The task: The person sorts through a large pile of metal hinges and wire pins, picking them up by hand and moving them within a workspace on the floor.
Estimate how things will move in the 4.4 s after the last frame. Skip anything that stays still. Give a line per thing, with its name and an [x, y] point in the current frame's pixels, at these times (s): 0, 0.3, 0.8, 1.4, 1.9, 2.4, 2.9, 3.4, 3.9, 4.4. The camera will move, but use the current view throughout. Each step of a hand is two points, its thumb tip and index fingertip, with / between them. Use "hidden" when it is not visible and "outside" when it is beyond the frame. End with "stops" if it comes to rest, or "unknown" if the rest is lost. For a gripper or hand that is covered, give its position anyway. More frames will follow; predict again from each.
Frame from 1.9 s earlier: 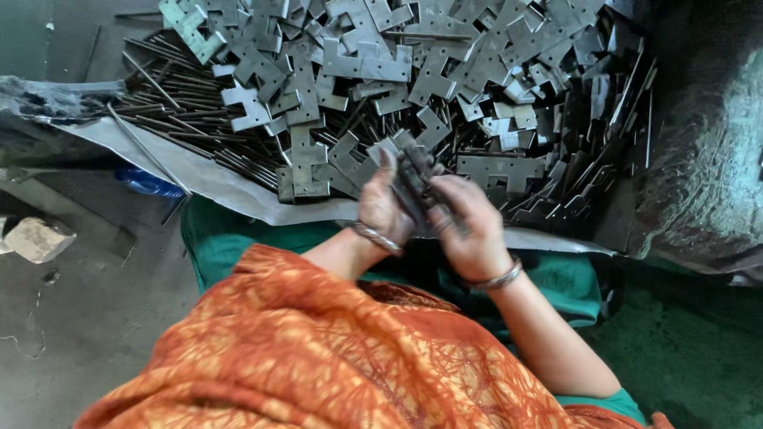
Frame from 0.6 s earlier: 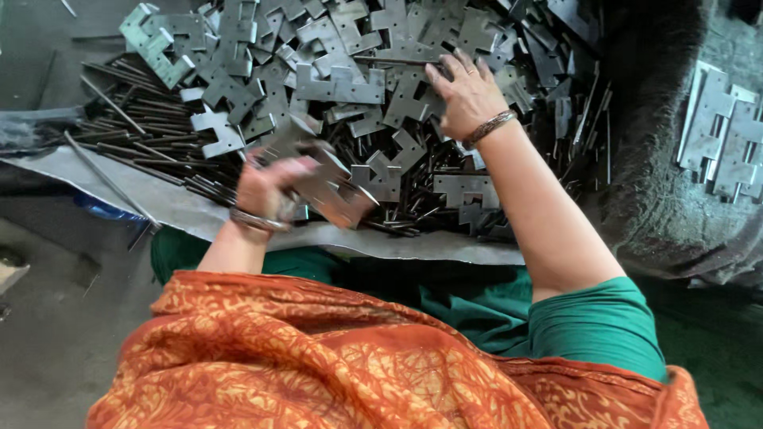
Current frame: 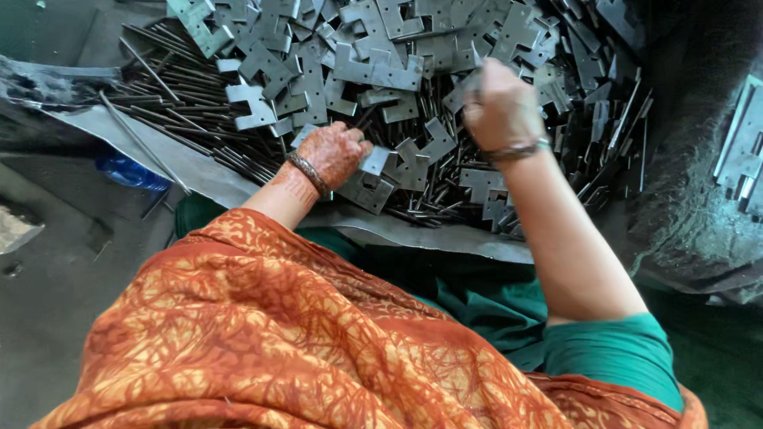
notched steel hinge leaf: [346, 157] [352, 166] [324, 120] [412, 189] [490, 180] outside [736, 129] hidden hidden hidden
notched steel hinge leaf: [467, 89] [478, 181] [476, 170] [487, 175] [494, 188] outside [732, 131] hidden hidden hidden
notched steel hinge leaf: hidden hidden hidden hidden hidden hidden [386, 162] [281, 59] [361, 124] [356, 160]
notched steel hinge leaf: hidden hidden hidden hidden hidden [495, 183] [507, 174] [485, 162] [511, 138] [532, 151]
left hand: [352, 154]/[356, 151] [370, 169]/[377, 163] [343, 97]/[353, 98] [411, 181]/[427, 176] [380, 207]/[402, 169] [361, 173]/[387, 167] [388, 191]/[404, 164] [240, 11]/[286, 5] [350, 139]/[361, 112] [354, 125]/[381, 121]
right hand: [469, 78]/[480, 70] [511, 173]/[505, 152] [485, 170]/[468, 157] [491, 158]/[508, 115] [507, 199]/[496, 162] [735, 171]/outside [473, 190]/[462, 168] [473, 192]/[469, 166] [540, 141]/[539, 127] [544, 171]/[547, 165]

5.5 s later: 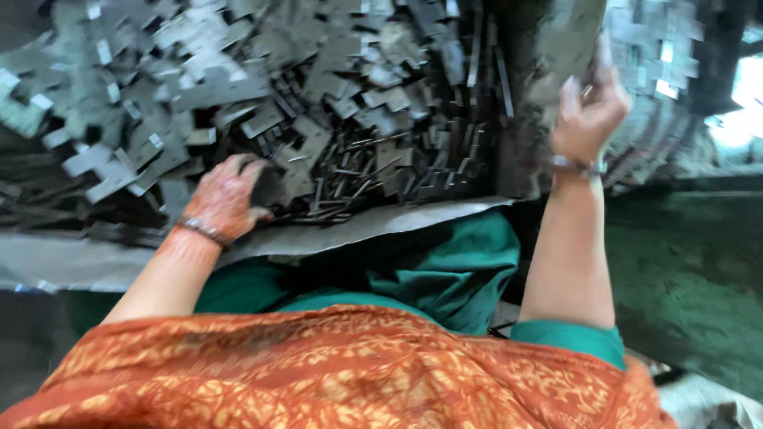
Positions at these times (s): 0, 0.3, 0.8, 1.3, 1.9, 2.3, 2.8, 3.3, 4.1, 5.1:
notched steel hinge leaf: [572, 42] [583, 33] [556, 39] hidden hidden hidden hidden hidden hidden hidden
notched steel hinge leaf: [570, 48] [582, 37] [557, 44] hidden hidden hidden hidden hidden hidden hidden
notched steel hinge leaf: hidden hidden [259, 164] [131, 139] [103, 134] [223, 159] [149, 176] [288, 170] [519, 47] [519, 47]
notched steel hinge leaf: hidden hidden hidden hidden hidden [357, 136] [359, 127] [306, 181] [519, 52] [519, 52]
notched steel hinge leaf: hidden hidden hidden hidden hidden hidden hidden hidden [191, 211] [231, 139]
left hand: [270, 217]/[264, 160] [271, 207]/[268, 183] [272, 180]/[273, 147] [152, 146]/[120, 124] [168, 122]/[164, 121] [226, 156]/[223, 144] [197, 147]/[199, 131] [310, 196]/[290, 158] [200, 224]/[170, 202] [233, 167]/[222, 136]
right hand: [570, 81]/[592, 41] [562, 68]/[571, 16] [377, 109]/[376, 104] [358, 104]/[344, 87] [332, 94]/[326, 94] [363, 141]/[362, 127] [368, 170]/[366, 124] [336, 191]/[322, 153] [365, 68]/[375, 32] [381, 152]/[361, 122]

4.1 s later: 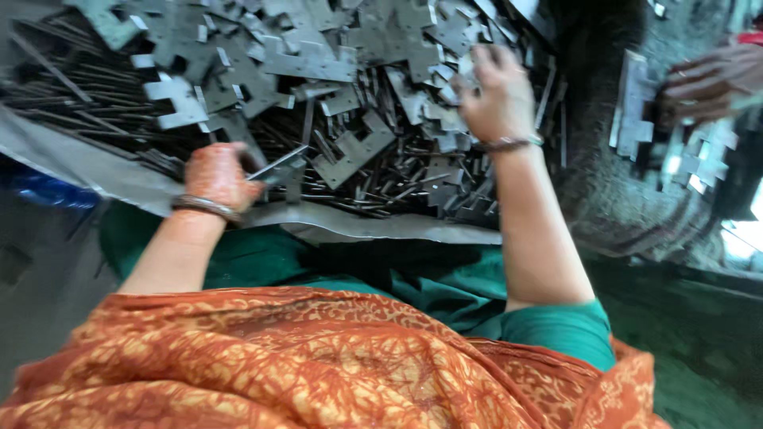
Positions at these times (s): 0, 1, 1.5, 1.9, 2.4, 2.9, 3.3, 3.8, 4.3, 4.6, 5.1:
notched steel hinge leaf: [260, 169] [315, 112] [356, 191] [551, 95] [687, 106] [687, 106] hidden hidden hidden hidden hidden
notched steel hinge leaf: hidden [444, 140] [364, 199] [549, 101] [687, 111] [687, 111] hidden hidden hidden hidden hidden
notched steel hinge leaf: hidden hidden hidden hidden [266, 145] [235, 77] [199, 71] [299, 180] [307, 175] [377, 178] [580, 116]
notched steel hinge leaf: hidden hidden hidden hidden hidden hidden [457, 161] [508, 118] [401, 156] [389, 190] [578, 122]
left hand: [264, 183]/[243, 155] [308, 139]/[307, 107] [340, 148]/[377, 162] [260, 183]/[256, 145] [300, 170]/[301, 156] [221, 133]/[166, 34] [254, 131]/[264, 108] [282, 181]/[293, 173] [302, 148]/[322, 135] [368, 154]/[388, 166] [336, 179]/[324, 141]
right hand: [462, 80]/[482, 50] [464, 164]/[452, 131] [372, 230]/[361, 189] [563, 144]/[570, 138] [551, 111]/[565, 82] [449, 94]/[443, 81] [484, 156]/[469, 148] [513, 169]/[527, 138] [406, 192]/[405, 151] [394, 217]/[399, 172] [576, 158]/[567, 157]

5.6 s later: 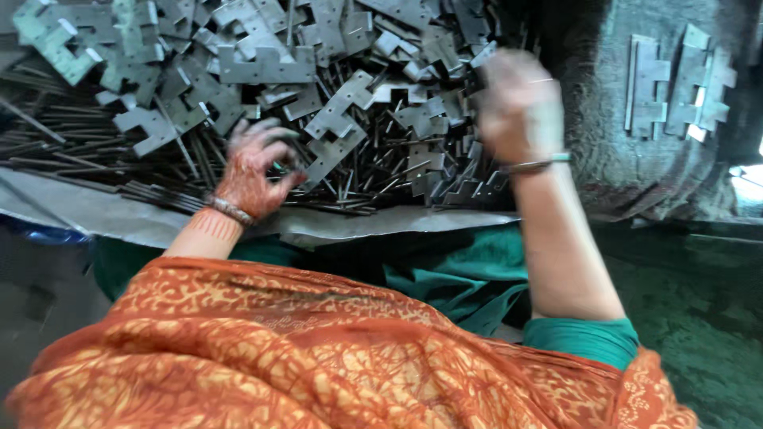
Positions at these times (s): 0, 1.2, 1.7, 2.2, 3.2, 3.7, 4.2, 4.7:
notched steel hinge leaf: [281, 164] [255, 160] [304, 172] [625, 67] hidden hidden hidden hidden
notched steel hinge leaf: hidden [448, 127] [336, 149] [624, 74] hidden hidden hidden hidden
notched steel hinge leaf: [331, 155] [331, 155] [330, 157] [328, 160] [222, 141] [314, 133] [258, 107] [388, 146]
notched steel hinge leaf: hidden hidden hidden hidden [330, 133] [419, 118] [434, 132] [393, 152]
left hand: [297, 180]/[288, 167] [236, 165]/[250, 155] [309, 163]/[322, 143] [299, 193]/[323, 156] [216, 121]/[208, 107] [304, 138]/[309, 127] [304, 113]/[305, 104] [341, 193]/[347, 162]
right hand: [502, 104]/[504, 83] [468, 157]/[467, 113] [363, 182]/[358, 151] [624, 96]/[634, 99] [356, 118]/[338, 111] [435, 138]/[443, 116] [442, 141]/[455, 102] [419, 167]/[415, 133]

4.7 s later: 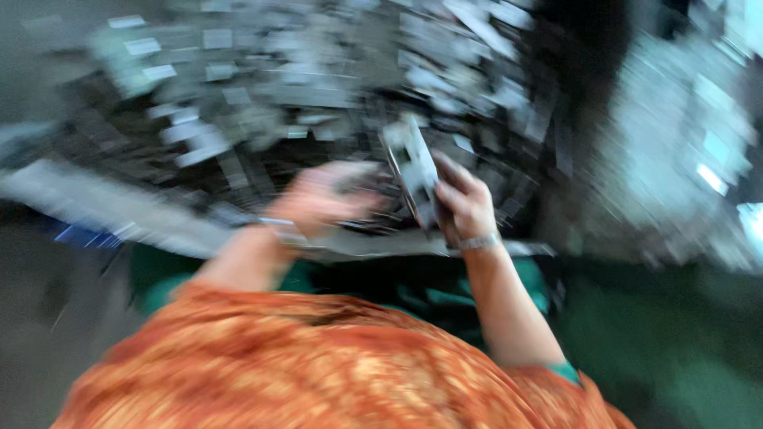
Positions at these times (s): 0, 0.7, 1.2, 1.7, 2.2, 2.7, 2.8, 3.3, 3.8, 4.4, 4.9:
notched steel hinge leaf: [411, 167] [651, 122] [651, 122] hidden hidden hidden hidden hidden hidden hidden hidden
notched steel hinge leaf: [417, 173] [651, 125] [651, 125] hidden hidden hidden hidden hidden hidden hidden hidden
notched steel hinge leaf: hidden [237, 123] [183, 83] [289, 174] [338, 170] [486, 140] [566, 96] [647, 97] [647, 97] hidden hidden
notched steel hinge leaf: hidden hidden [442, 64] [486, 151] [406, 138] [488, 147] [563, 102] [647, 101] [647, 101] hidden hidden
notched steel hinge leaf: hidden hidden hidden hidden hidden hidden hidden [357, 117] [335, 124] [289, 116] [363, 153]
notched steel hinge leaf: hidden hidden hidden hidden hidden hidden hidden hidden [428, 151] [489, 119] [370, 158]
left hand: [365, 209]/[371, 180] [221, 163]/[223, 155] [220, 129]/[205, 65] [304, 177]/[305, 171] [346, 159]/[363, 142] [303, 146]/[300, 121] [281, 136]/[289, 113] [286, 107]/[282, 91] [350, 138]/[350, 113] [303, 99]/[312, 104] [376, 153]/[368, 136]
right hand: [438, 188]/[436, 156] [462, 115]/[462, 81] [455, 117]/[445, 91] [530, 154]/[532, 127] [419, 178]/[425, 141] [502, 161]/[501, 133] [575, 135]/[591, 109] [505, 124]/[507, 108] [420, 154]/[437, 119] [503, 159]/[505, 134] [405, 176]/[399, 140]

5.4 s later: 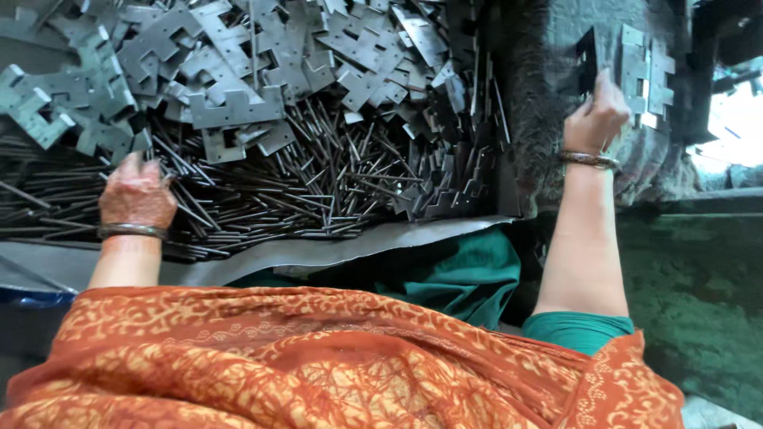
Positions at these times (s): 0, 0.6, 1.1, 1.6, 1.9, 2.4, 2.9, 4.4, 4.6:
notched steel hinge leaf: [593, 66] [552, 74] [552, 74] hidden hidden hidden hidden hidden hidden
notched steel hinge leaf: [593, 69] [553, 78] [553, 78] hidden hidden hidden hidden hidden hidden
notched steel hinge leaf: [141, 149] [226, 188] [100, 105] [246, 144] [193, 137] [311, 135] [463, 108] hidden hidden
notched steel hinge leaf: hidden hidden [371, 180] [388, 138] [398, 112] [324, 144] [465, 113] hidden hidden
notched steel hinge leaf: hidden hidden hidden hidden hidden hidden hidden [271, 174] [212, 134]
left hand: [168, 179]/[153, 165] [221, 210]/[188, 177] [152, 144]/[140, 107] [255, 145]/[252, 131] [235, 126]/[229, 117] [318, 138]/[319, 133] [173, 138]/[132, 127] [276, 174]/[277, 174] [230, 138]/[231, 133]
right hand: [592, 97]/[608, 62] [453, 97]/[457, 91] [399, 167]/[385, 157] unknown

